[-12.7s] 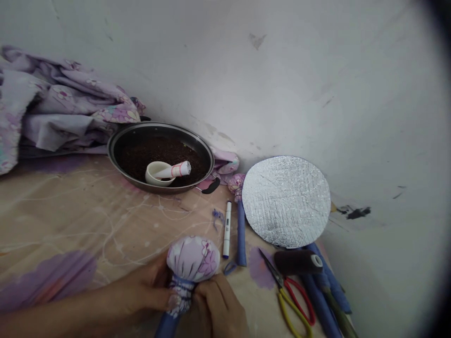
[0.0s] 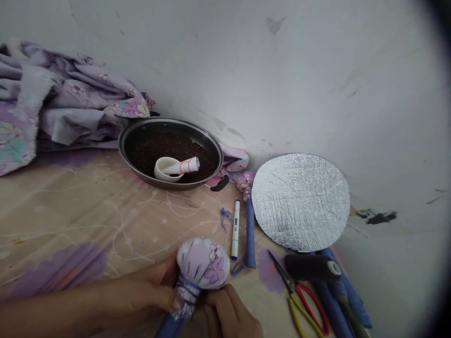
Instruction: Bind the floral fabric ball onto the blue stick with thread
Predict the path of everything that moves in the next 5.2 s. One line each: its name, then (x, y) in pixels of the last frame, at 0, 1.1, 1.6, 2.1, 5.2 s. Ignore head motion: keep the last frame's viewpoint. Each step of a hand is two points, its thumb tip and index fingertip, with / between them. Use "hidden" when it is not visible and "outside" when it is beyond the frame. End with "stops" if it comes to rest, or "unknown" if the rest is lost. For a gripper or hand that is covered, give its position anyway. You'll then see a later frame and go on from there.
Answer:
left hand: (179, 317)/(207, 266) (183, 314)/(211, 252) (179, 319)/(207, 251) (182, 328)/(204, 254) (185, 319)/(208, 252)

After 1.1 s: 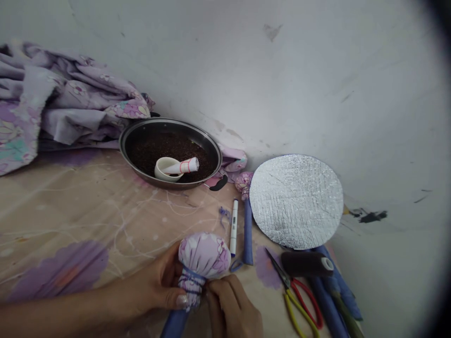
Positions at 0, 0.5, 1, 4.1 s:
left hand: (184, 308)/(210, 250) (179, 313)/(206, 249) (183, 322)/(203, 251) (186, 313)/(207, 250)

